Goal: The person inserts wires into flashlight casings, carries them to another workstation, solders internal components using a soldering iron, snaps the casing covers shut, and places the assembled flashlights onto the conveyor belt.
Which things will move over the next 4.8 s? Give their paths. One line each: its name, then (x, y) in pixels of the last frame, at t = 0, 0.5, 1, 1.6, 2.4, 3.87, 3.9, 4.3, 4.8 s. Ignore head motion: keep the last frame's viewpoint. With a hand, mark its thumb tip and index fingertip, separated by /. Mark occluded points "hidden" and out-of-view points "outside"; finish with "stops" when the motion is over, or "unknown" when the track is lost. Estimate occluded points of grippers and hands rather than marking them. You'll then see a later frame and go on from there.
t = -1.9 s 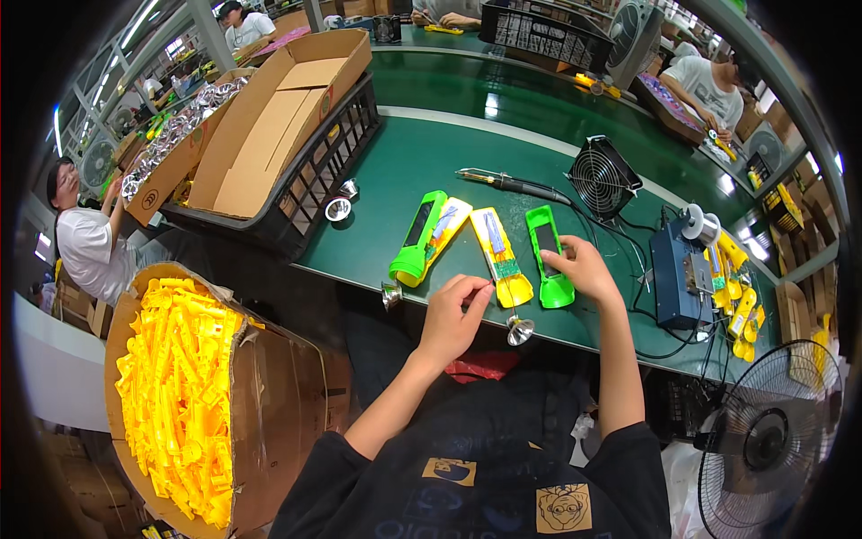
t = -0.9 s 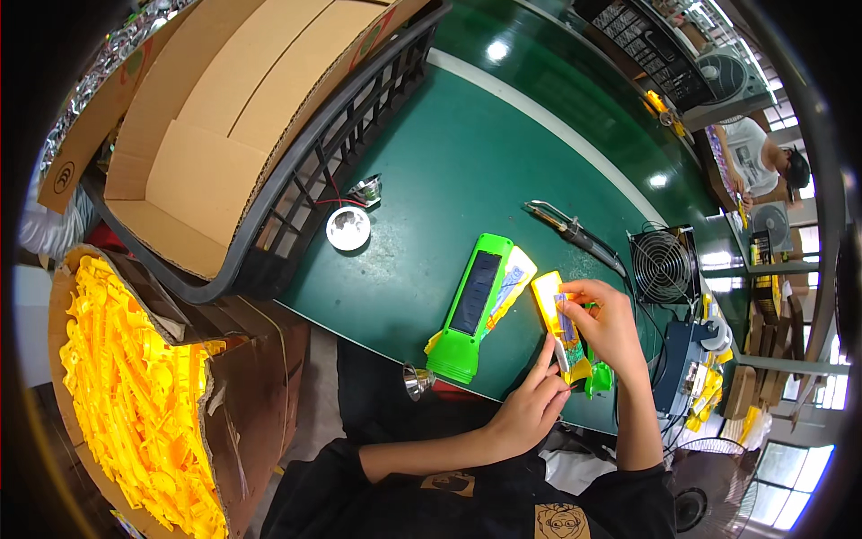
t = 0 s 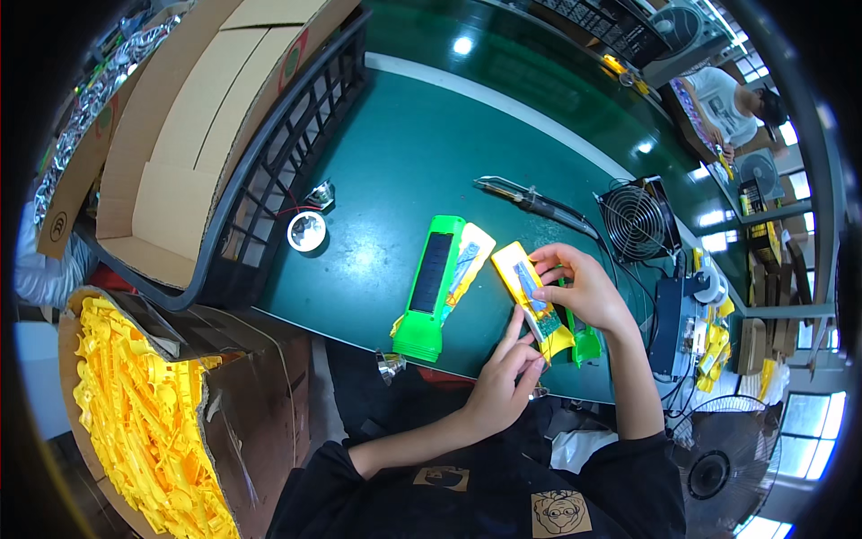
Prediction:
yellow flashlight casing without battery: hidden hidden hidden hidden (737, 359) (737, 359) (737, 359) (737, 359) (714, 353)
short red wire: hidden (514, 363) (505, 344) (530, 358) (548, 343) hidden hidden hidden hidden
left hand: (541, 363)/(541, 361) (509, 373)/(511, 362) (501, 355)/(502, 347) (522, 364)/(520, 360) (531, 340)/(530, 338) (523, 338)/(525, 335) (523, 338)/(525, 335) (530, 339)/(530, 336) (524, 332)/(524, 328)
right hand: (538, 293)/(537, 262) (548, 219)/(554, 204) (571, 244)/(577, 239) (543, 366)/(537, 357) (571, 354)/(567, 345) (569, 361)/(573, 353) (569, 362)/(573, 354) (670, 382)/(674, 384) (692, 363)/(697, 371)

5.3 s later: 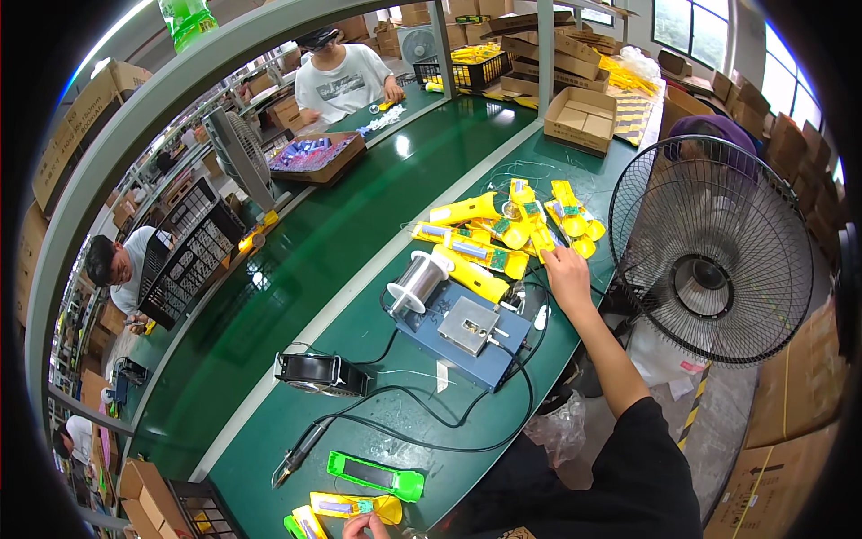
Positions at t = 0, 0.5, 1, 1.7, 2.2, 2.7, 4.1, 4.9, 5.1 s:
left hand: (373, 515)/(365, 517) (375, 512)/(370, 515) (375, 513)/(369, 515) (367, 523)/(362, 525) (366, 521)/(363, 523) (380, 513)/(371, 514) (393, 526)/(388, 530) (355, 537)/(340, 535) (354, 532)/(327, 528)
right hand: (548, 264)/(546, 256) (549, 270)/(542, 253) (548, 270)/(541, 252) (547, 268)/(545, 253) (551, 269)/(548, 254) (511, 403)/(504, 394) (415, 514)/(409, 509) (427, 496)/(429, 487) (427, 492)/(425, 486)

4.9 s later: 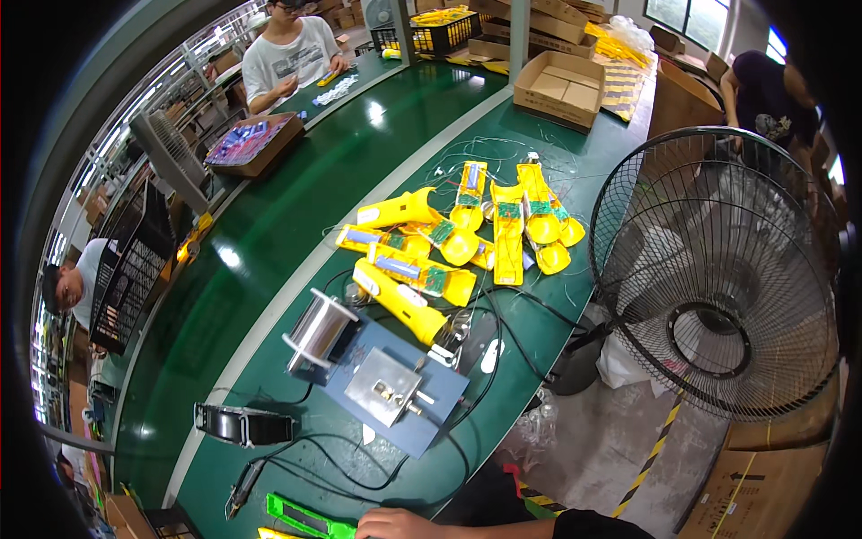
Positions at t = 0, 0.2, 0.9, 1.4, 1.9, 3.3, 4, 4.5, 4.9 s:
right hand: outside/(364, 537) outside/(359, 536) (388, 527)/(376, 512) (490, 199)/(495, 191) (514, 183)/(519, 185) (506, 191)/(513, 195) (510, 189)/(515, 194) (516, 174)/(524, 175) (429, 415)/(430, 406)

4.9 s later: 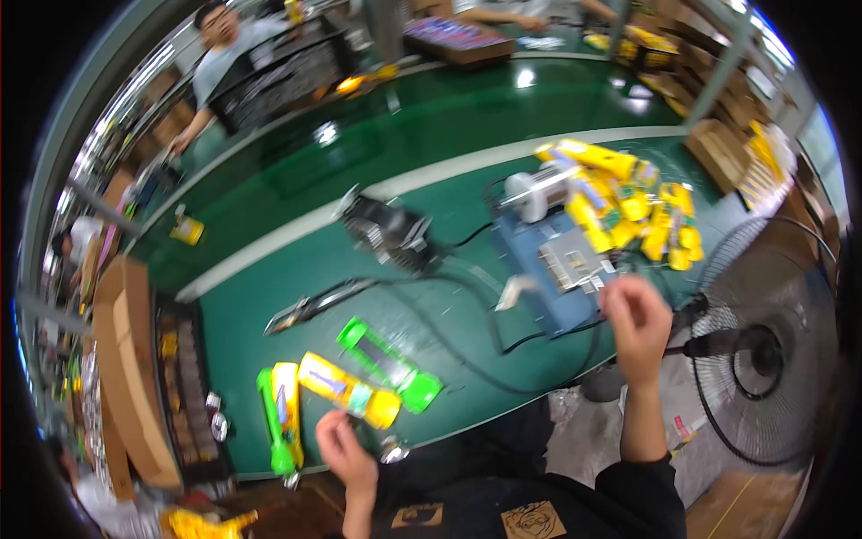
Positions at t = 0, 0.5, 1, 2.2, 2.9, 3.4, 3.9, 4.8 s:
yellow flashlight casing with battery and circuit board: (349, 391) (349, 391) (345, 386) (324, 395) stops
soldering iron: (318, 305) (318, 305) (318, 305) (314, 302) (323, 318) (349, 314) (410, 319) (438, 370)
left hand: (342, 424)/(344, 418) (360, 426)/(358, 425) (369, 429)/(366, 428) (320, 393)/(325, 383) (331, 323)/(334, 313) (356, 321)/(361, 313) (453, 340)/(458, 335) (354, 434)/(347, 436)
right hand: (612, 296)/(613, 291) (425, 410)/(414, 397) (403, 396)/(394, 384) (344, 295)/(345, 293) (361, 344)/(364, 334) (395, 388)/(406, 342) (515, 305)/(447, 294) (462, 368)/(468, 341)

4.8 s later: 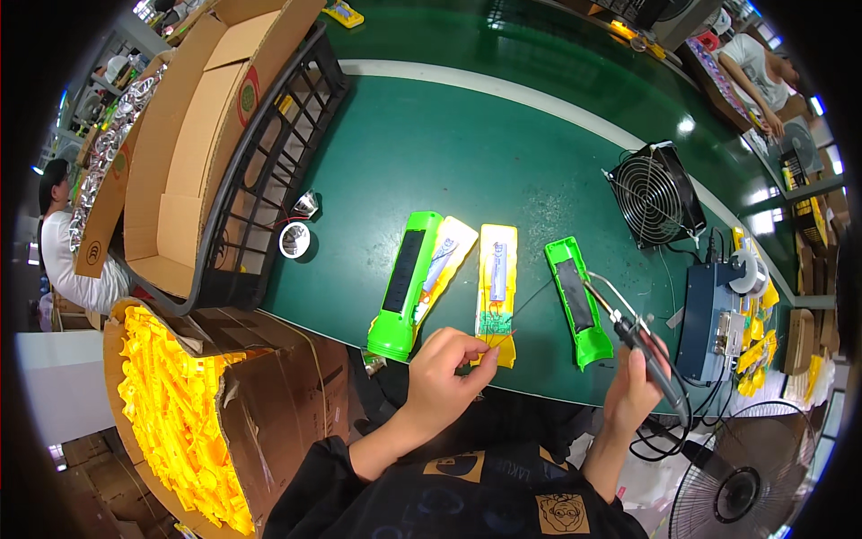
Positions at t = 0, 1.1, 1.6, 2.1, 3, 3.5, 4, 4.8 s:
soldering iron: (638, 346) (595, 369) (582, 375) stops
left hand: (490, 350)/(481, 348) (500, 355)/(491, 365) stops
right hand: (636, 352)/(649, 332) (613, 384)/(611, 370) (597, 384)/(600, 377) (596, 380)/(598, 375) (597, 379)/(598, 372) (603, 380)/(603, 374) (595, 380)/(598, 371) (596, 381)/(598, 372)

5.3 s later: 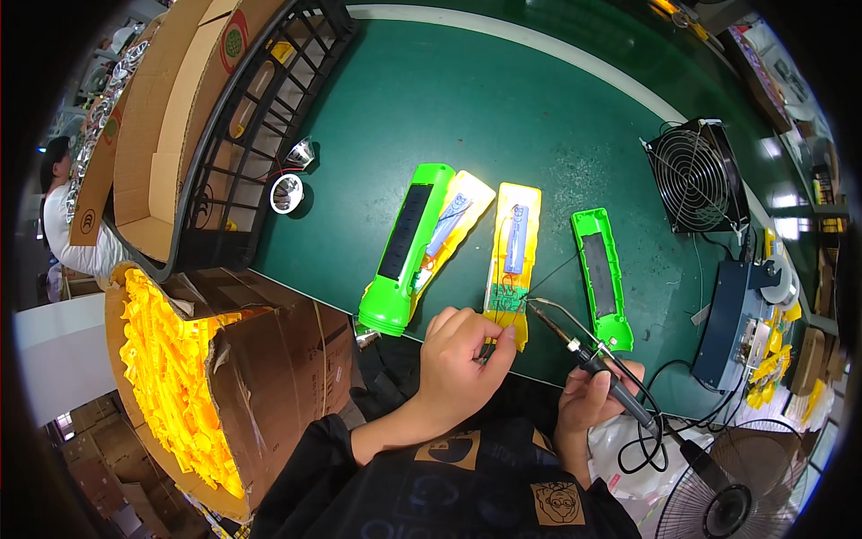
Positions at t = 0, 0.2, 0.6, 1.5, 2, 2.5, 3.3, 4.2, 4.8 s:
yellow flashlight casing with battery and circuit board: (513, 261) (513, 261) (513, 261) (513, 261) (511, 265) (516, 206) (509, 206) stops
green flashlight cover with solar panel: (407, 248) (407, 248) (407, 248) (407, 248) (407, 248) (407, 248) (354, 206) (373, 235) (373, 235)
yellow flashlight casing with battery and circuit board: (450, 230) (450, 230) (450, 230) (450, 230) (450, 230) (450, 230) (408, 223) (417, 250) (417, 250)
soldering iron: (594, 365) (597, 365) (596, 366) (602, 366) (610, 360) (643, 279) (640, 356) (645, 356) (648, 356)
left hand: (506, 329)/(494, 341) (508, 328)/(496, 340) (507, 329)/(495, 341) (511, 329)/(501, 331) (515, 338)/(492, 321) (497, 282)/(474, 243) (368, 272)/(354, 251) (516, 327)/(501, 312) (506, 303)/(504, 298)
right hand: (608, 372)/(612, 361) (610, 373)/(614, 361) (608, 373)/(613, 362) (617, 375)/(619, 365) (631, 372)/(628, 357) (668, 297)/(657, 291) (662, 364)/(659, 347) (665, 368)/(664, 355) (663, 368)/(662, 353)

